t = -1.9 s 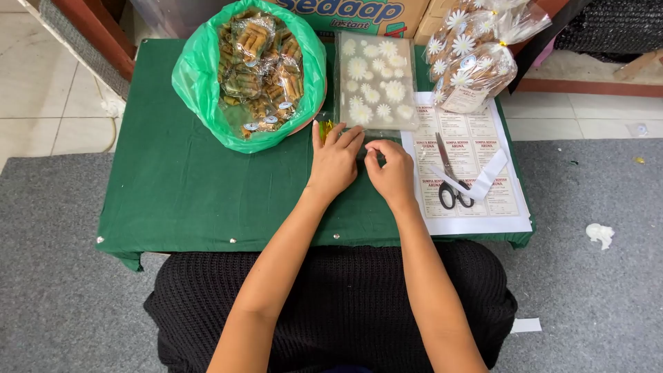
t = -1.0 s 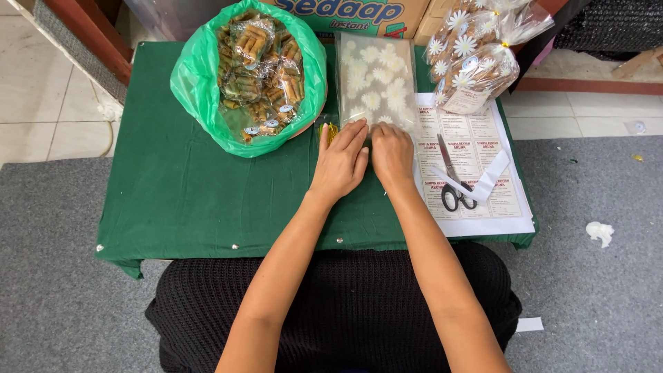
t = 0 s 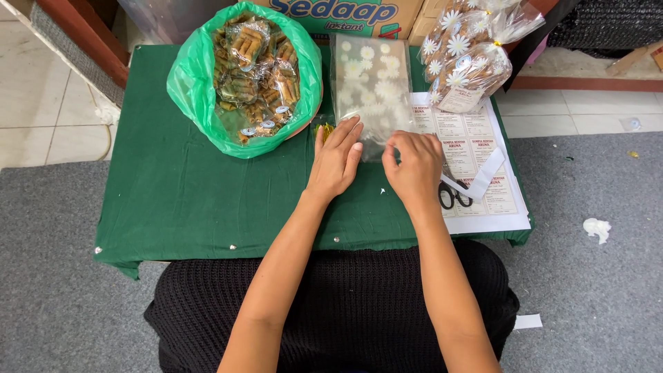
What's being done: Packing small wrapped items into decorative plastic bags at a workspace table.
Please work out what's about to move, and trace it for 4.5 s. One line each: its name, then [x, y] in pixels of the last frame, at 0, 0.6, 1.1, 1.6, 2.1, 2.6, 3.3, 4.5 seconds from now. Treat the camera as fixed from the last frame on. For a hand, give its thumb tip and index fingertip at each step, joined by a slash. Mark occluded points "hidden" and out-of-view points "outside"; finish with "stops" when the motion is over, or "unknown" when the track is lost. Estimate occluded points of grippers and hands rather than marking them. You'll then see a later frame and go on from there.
clear daisy-print plastic bag: [375, 98] [386, 112] [428, 140] [468, 130] [474, 136] [413, 130] [357, 146] [379, 147]
left hand: [360, 146]/[364, 125] [390, 179]/[379, 177] [393, 180]/[381, 176] [390, 161]/[385, 146] [396, 149]/[385, 118] [336, 129]/[355, 136] [316, 149]/[312, 141] [355, 160]/[340, 135]
right hand: [391, 144]/[391, 144] [438, 140]/[435, 143] [506, 161]/[501, 159] [550, 155]/[551, 159] [543, 155]/[548, 160] [480, 132]/[485, 133] [422, 147]/[425, 148] [396, 186]/[413, 174]

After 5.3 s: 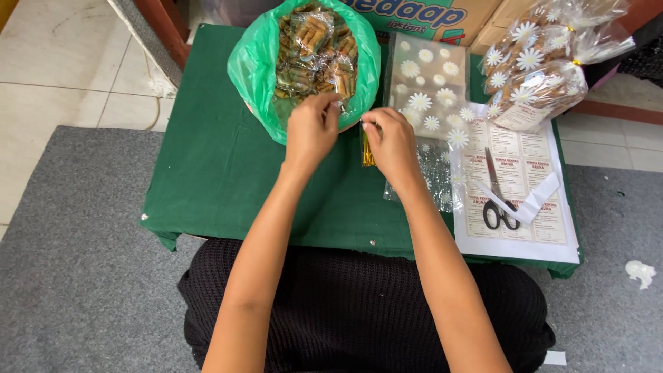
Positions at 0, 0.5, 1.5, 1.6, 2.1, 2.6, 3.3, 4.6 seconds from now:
small wrapped snack roll packet: hidden [336, 73] [381, 139] [387, 144] [391, 160] [376, 141] [310, 101] [319, 104]
left hand: [335, 107]/[341, 100] [339, 81]/[330, 75] [384, 136]/[383, 113] [394, 135]/[393, 122] [392, 136]/[397, 136] [384, 141]/[381, 116] [285, 99]/[297, 87] [310, 105]/[313, 105]
right hand: [365, 123]/[362, 118] [356, 86]/[350, 75] [397, 128]/[400, 124] [400, 135]/[402, 131] [405, 145]/[409, 139] [392, 135]/[393, 130] [328, 99]/[330, 93] [331, 112]/[331, 100]

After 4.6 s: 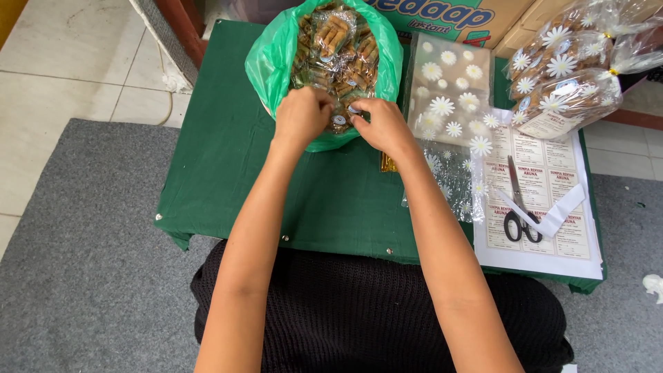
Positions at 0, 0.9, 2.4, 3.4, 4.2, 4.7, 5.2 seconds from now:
small wrapped snack roll packet: [338, 108] [338, 87] [341, 111] [326, 111] stops
small wrapped snack roll packet: [333, 34] [333, 34] [333, 34] [337, 32] [409, 120] [459, 172] [488, 207]
left hand: [329, 109]/[332, 108] [314, 76]/[323, 75] [332, 115]/[325, 107] [338, 51]/[334, 28] [390, 123]/[392, 110] [441, 164]/[439, 137] [439, 214]/[447, 196]
right hand: [351, 117]/[352, 105] [359, 92]/[352, 80] [352, 124]/[355, 118] [352, 57]/[351, 39] [438, 110]/[438, 110] [479, 177]/[487, 173] [505, 220]/[509, 220]

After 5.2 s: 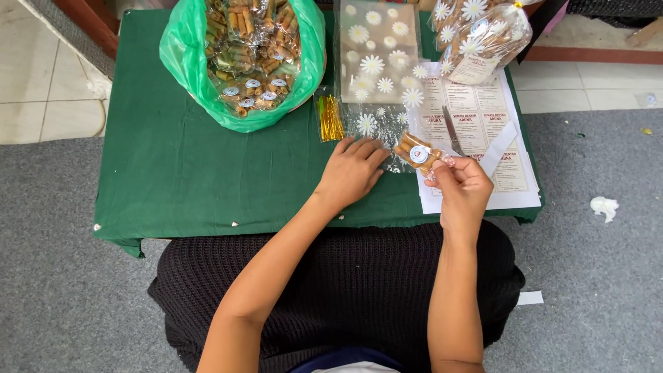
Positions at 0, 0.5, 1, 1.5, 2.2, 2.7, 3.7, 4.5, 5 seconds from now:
clear daisy-print plastic bag: [385, 116] [386, 103] [394, 101] [385, 97] [381, 95] [375, 113] [380, 110] [381, 107] [375, 108]
small wrapped snack roll packet: [418, 153] [413, 165] [414, 123] [374, 104] [364, 89] [359, 89] [361, 89] [357, 86] hidden
left hand: [382, 171]/[386, 152] [391, 134]/[395, 129] [415, 138]/[414, 134] [417, 140]/[415, 140] [408, 155]/[408, 156] [339, 93]/[327, 72] [347, 88]/[329, 64] [339, 85]/[341, 59] [406, 87]/[395, 64]
right hand: [437, 163]/[441, 163] [424, 180]/[430, 184] [418, 143]/[418, 145] [394, 132]/[399, 135] [376, 121]/[378, 108] [352, 114]/[357, 100] [366, 98]/[381, 88] [357, 100]/[354, 83] [358, 104]/[352, 92]

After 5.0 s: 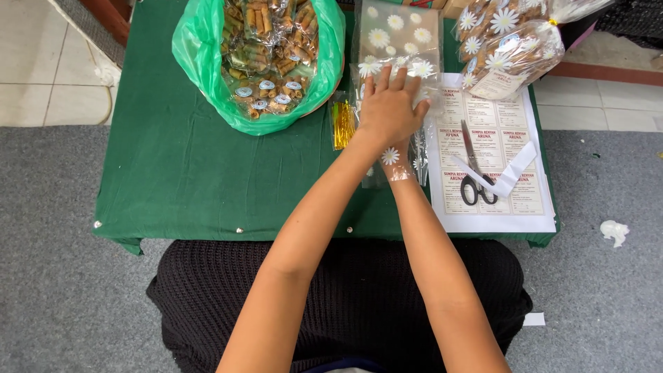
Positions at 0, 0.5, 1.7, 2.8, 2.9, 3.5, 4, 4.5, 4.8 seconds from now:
small wrapped snack roll packet: [259, 19] [259, 19] [259, 19] [259, 19] [259, 19] [259, 19] [257, 19] [275, 42] [289, 54]
left hand: [428, 101]/[417, 75] [439, 99]/[421, 75] [389, 84]/[389, 93] [388, 104]/[390, 91] [390, 102]/[391, 91] [347, 85]/[351, 70] [253, 43]/[250, 25] [267, 49]/[268, 60] [280, 71]/[278, 50]
right hand: [375, 114]/[369, 102] [410, 139]/[406, 131] [369, 111]/[368, 103] [410, 189]/[411, 163] [418, 196]/[413, 180] [359, 115]/[353, 112] [278, 47]/[271, 23] [288, 35]/[294, 45] [295, 39]/[294, 25]

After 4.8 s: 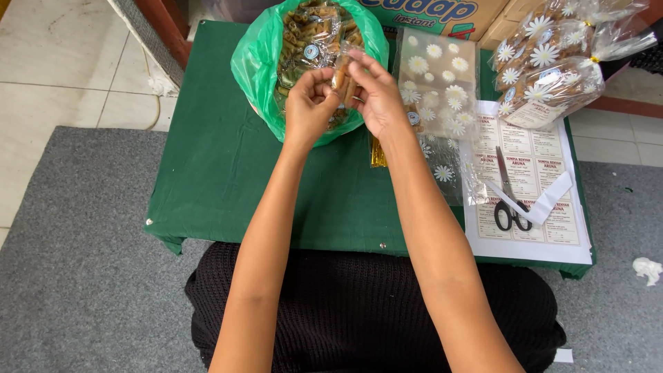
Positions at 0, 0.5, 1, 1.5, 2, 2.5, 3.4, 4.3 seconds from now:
small wrapped snack roll packet: [342, 78] [380, 112] [427, 158] [481, 196] [474, 204] [462, 175] [443, 130] [432, 131]
left hand: [333, 93]/[333, 74] [384, 121]/[385, 110] [432, 169]/[435, 151] [451, 207]/[458, 169] [449, 182]/[456, 181] [463, 182]/[462, 180] [414, 143]/[414, 124] [402, 140]/[401, 118]
right hand: [350, 65]/[348, 52] [388, 97]/[392, 95] [447, 153]/[453, 148] [495, 203]/[504, 186] [491, 212]/[503, 230] [454, 199]/[460, 178] [444, 154]/[447, 143] [432, 149]/[439, 133]

